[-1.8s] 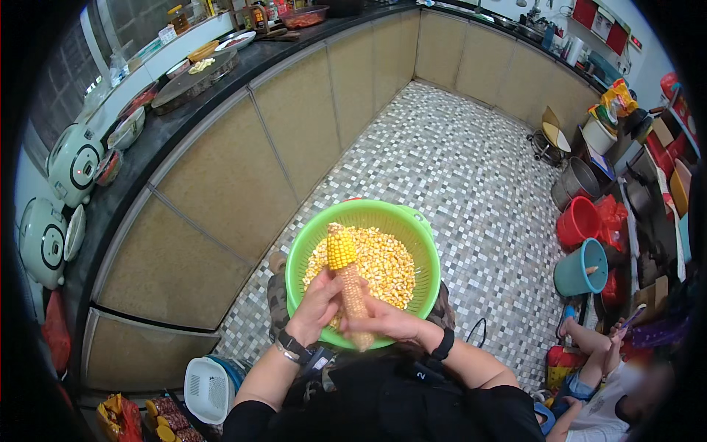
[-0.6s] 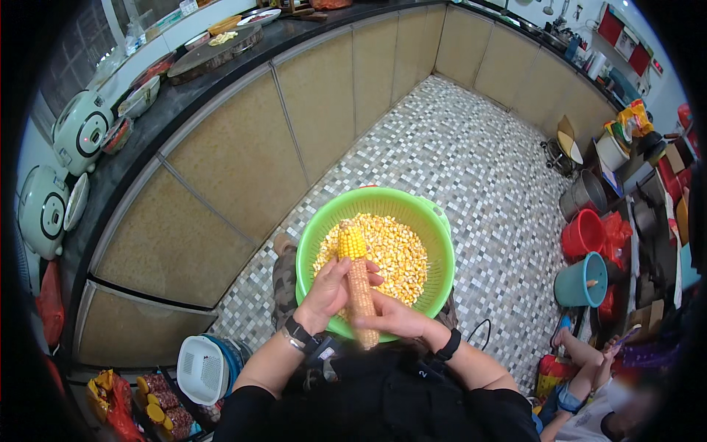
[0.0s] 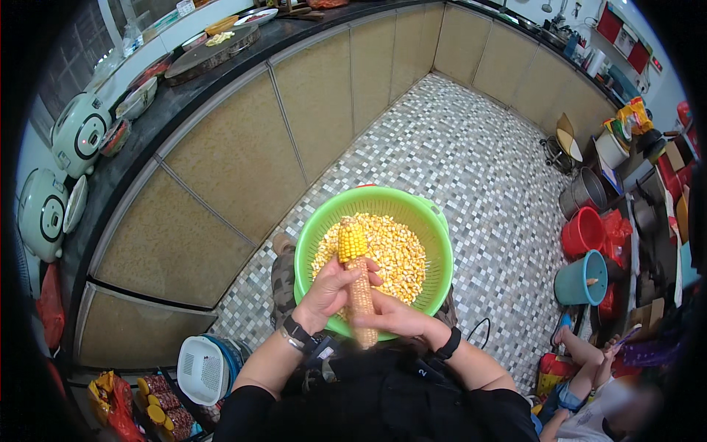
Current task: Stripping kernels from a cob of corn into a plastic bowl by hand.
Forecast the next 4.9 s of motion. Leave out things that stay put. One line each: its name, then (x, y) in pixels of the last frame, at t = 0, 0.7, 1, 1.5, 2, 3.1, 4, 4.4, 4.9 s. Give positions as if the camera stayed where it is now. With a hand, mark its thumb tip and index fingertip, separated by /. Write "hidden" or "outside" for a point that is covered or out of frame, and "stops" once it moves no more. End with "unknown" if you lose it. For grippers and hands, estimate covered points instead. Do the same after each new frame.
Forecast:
left hand: (358, 269)/(366, 256) (349, 256)/(370, 256) (343, 257)/(371, 254) (344, 254)/(365, 247) (338, 254)/(367, 245) (345, 256)/(363, 251) (357, 259)/(365, 244) (355, 260)/(368, 254) (351, 264)/(368, 254)
right hand: (355, 320)/(348, 305) (356, 316)/(348, 304) (355, 320)/(348, 303) (357, 319)/(352, 299) (360, 314)/(352, 301) (357, 317)/(349, 298) (363, 304)/(355, 289) (358, 309)/(351, 293) (357, 309)/(351, 295)

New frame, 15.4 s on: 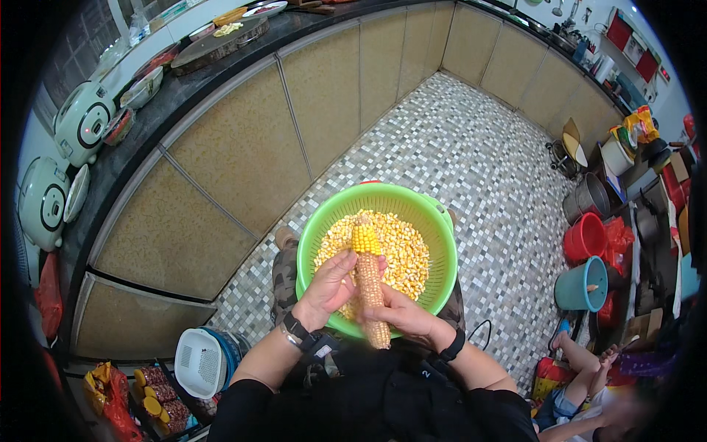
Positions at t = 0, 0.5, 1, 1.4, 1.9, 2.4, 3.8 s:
left hand: (350, 253)/(370, 250) (349, 253)/(370, 244) (351, 254)/(370, 250) (355, 259)/(370, 246) (347, 250)/(363, 239) (351, 253)/(366, 245) (349, 254)/(360, 239)

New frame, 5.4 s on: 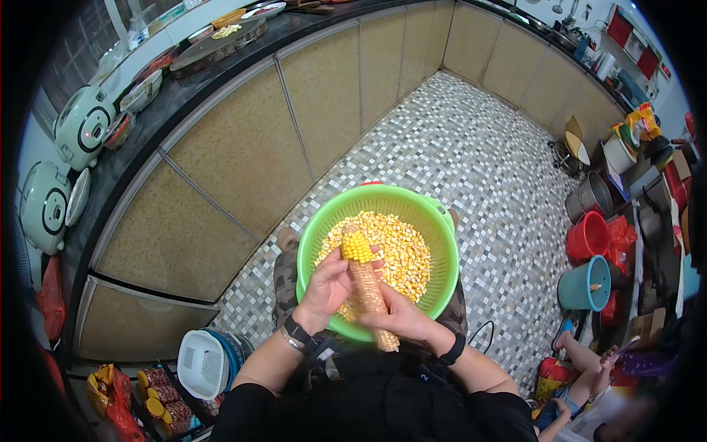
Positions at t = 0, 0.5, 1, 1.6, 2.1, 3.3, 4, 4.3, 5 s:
right hand: (363, 320)/(363, 291) (363, 318)/(361, 291) (374, 309)/(367, 283) (370, 310)/(363, 283) stops

